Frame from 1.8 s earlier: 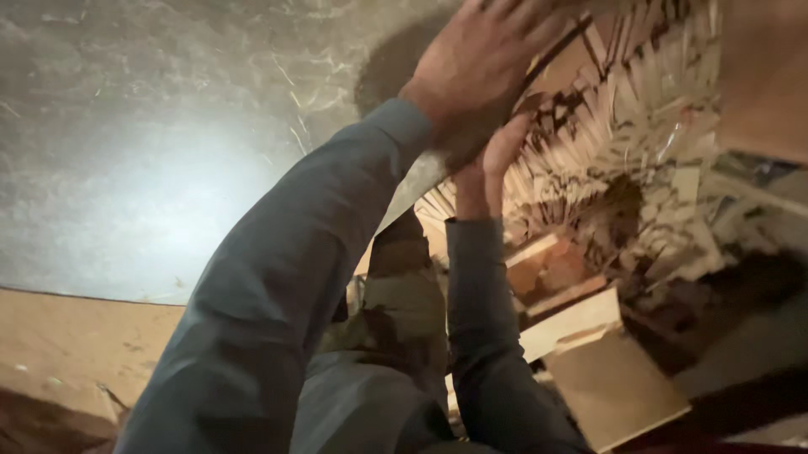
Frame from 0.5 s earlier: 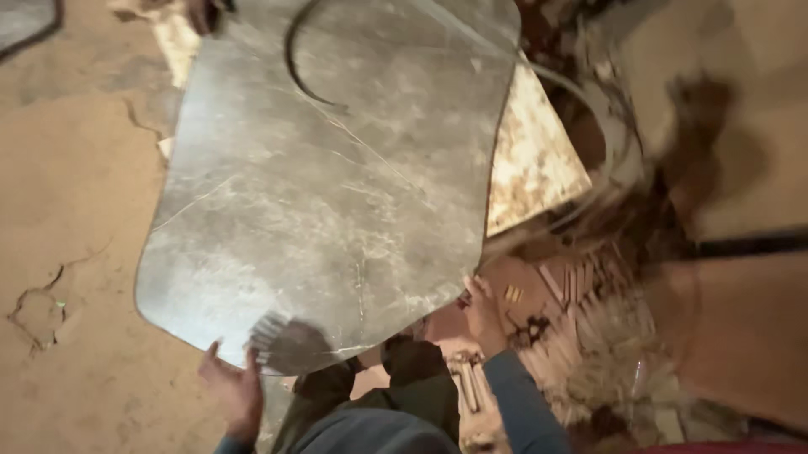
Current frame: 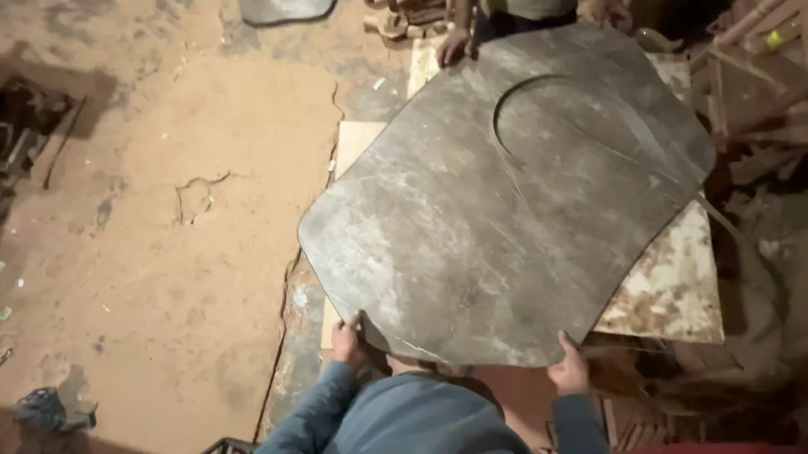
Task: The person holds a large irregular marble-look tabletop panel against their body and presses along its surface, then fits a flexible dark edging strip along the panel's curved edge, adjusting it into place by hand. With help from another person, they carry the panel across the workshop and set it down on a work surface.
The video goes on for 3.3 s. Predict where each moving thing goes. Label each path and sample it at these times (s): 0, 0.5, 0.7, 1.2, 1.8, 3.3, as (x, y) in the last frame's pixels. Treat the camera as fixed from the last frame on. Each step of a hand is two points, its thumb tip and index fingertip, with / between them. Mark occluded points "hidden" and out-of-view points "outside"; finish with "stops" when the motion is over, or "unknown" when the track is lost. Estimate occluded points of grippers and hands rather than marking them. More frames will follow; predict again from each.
grey marble-look tabletop panel: (499, 208) (458, 193) (448, 190) (431, 186) (414, 178) (441, 218)
flexible dark edging strip: (688, 183) (688, 183) (688, 183) (688, 183) (688, 183) (635, 365)
left hand: (355, 305)/(354, 307) (331, 287)/(330, 289) (309, 271)/(305, 270) (284, 247)/(283, 244) (272, 242)/(263, 243) (281, 199)/(278, 184)
right hand: (556, 335)/(561, 323) (534, 335)/(533, 333) (507, 331)/(496, 329) (461, 336)/(451, 344) (461, 337)/(460, 336) (400, 383)/(404, 388)

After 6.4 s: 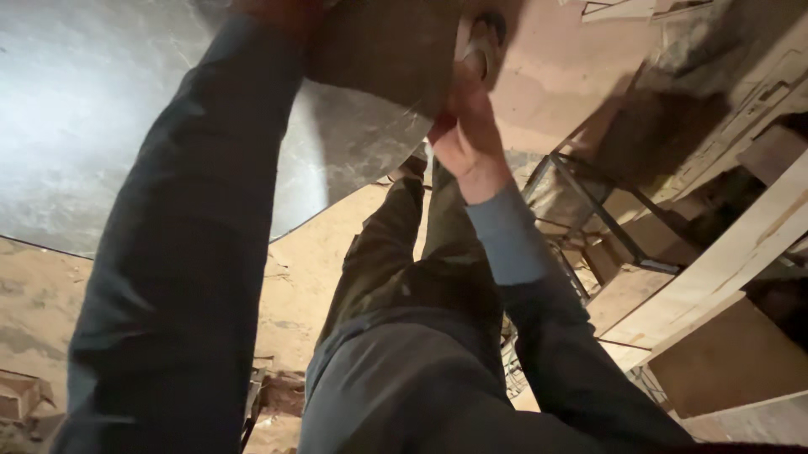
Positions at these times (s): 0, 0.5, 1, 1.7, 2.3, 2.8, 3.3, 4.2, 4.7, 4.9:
grey marble-look tabletop panel: (114, 88) (70, 123) (68, 23) (138, 53) stops
flexible dark edging strip: hidden hidden outside (474, 38) outside outside outside outside outside outside
right hand: (456, 62)/(430, 51) (405, 159)/(392, 150) (463, 47)/(424, 20) (440, 58)/(428, 79) (451, 11)/(431, 0) outside outside outside outside outside

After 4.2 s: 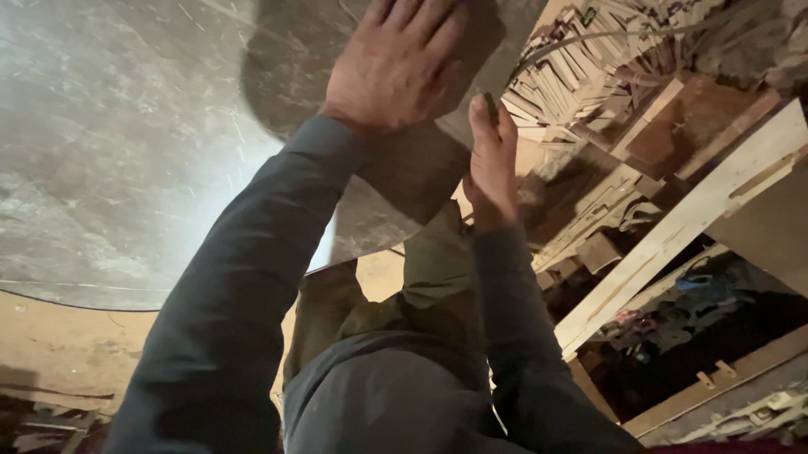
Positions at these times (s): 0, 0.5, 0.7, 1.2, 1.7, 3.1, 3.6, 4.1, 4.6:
flexible dark edging strip: (600, 35) (604, 34) (604, 34) outside outside outside outside outside (568, 39)
left hand: (449, 67)/(454, 9) (450, 67)/(452, 9) (451, 67)/(451, 9) (444, 68)/(457, 13) (437, 66)/(440, 11) (432, 68)/(436, 6) (434, 68)/(438, 9) (438, 70)/(444, 9) (447, 72)/(451, 14)
right hand: (480, 101)/(473, 97) (476, 99)/(469, 106) (473, 100)/(466, 107) (476, 87)/(464, 87) (467, 79)/(465, 98) (449, 58)/(451, 83) (461, 58)/(459, 101) (506, 67)/(496, 81) (494, 90)/(486, 87)

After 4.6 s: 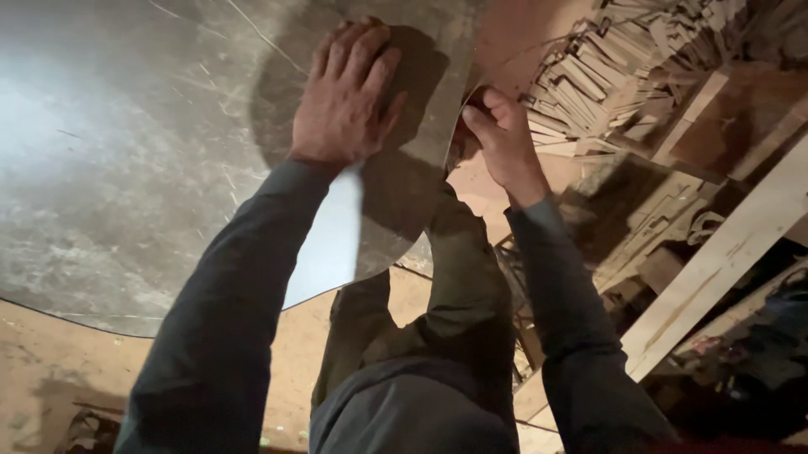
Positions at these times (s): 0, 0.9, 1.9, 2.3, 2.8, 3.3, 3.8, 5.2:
flexible dark edging strip: (530, 50) outside outside outside outside outside (593, 2) (454, 101)
left hand: (404, 101)/(395, 48) (383, 83)/(369, 20) (347, 26)/outside (347, 30)/outside (347, 30)/outside (356, 30)/outside (354, 52)/(325, 9) unknown
right hand: (466, 111)/(458, 109) (449, 94)/(435, 91) (435, 79)/(432, 78) (443, 78)/(435, 86) (439, 79)/(426, 85) (453, 111)/(440, 94) (456, 113)/(449, 97) (426, 196)/(433, 194)

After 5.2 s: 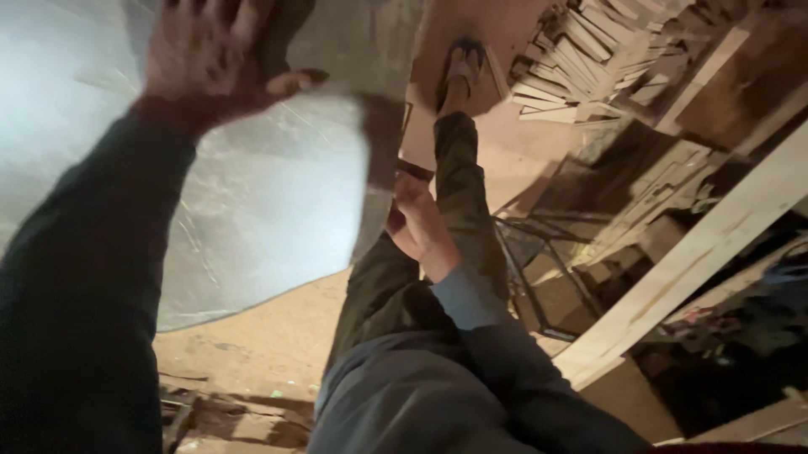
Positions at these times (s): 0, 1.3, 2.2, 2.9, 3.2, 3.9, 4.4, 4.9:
flexible dark edging strip: (414, 88) outside outside outside outside hidden hidden outside
right hand: (388, 193)/(395, 191) (387, 170)/(387, 180) outside outside unknown

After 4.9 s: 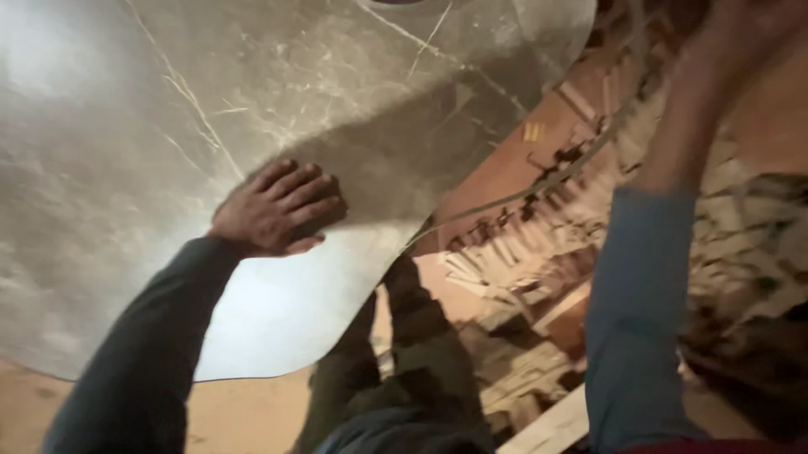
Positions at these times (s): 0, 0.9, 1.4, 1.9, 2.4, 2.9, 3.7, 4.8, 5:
flexible dark edging strip: (612, 126) (433, 190) (428, 220) (450, 216) (427, 209) (426, 197) (418, 198) (408, 207) (373, 242)
left hand: (324, 239)/(339, 199) (402, 213)/(417, 175) (396, 213)/(414, 174) (387, 218)/(410, 179) stops
right hand: (764, 32)/(748, 60) (402, 256)/(395, 245) (388, 253)/(389, 255) (406, 244)/(398, 247) (420, 230)/(411, 228) (429, 212)/(429, 199) (426, 211)/(424, 214) (409, 234)/(397, 231) (363, 286)/(358, 289)

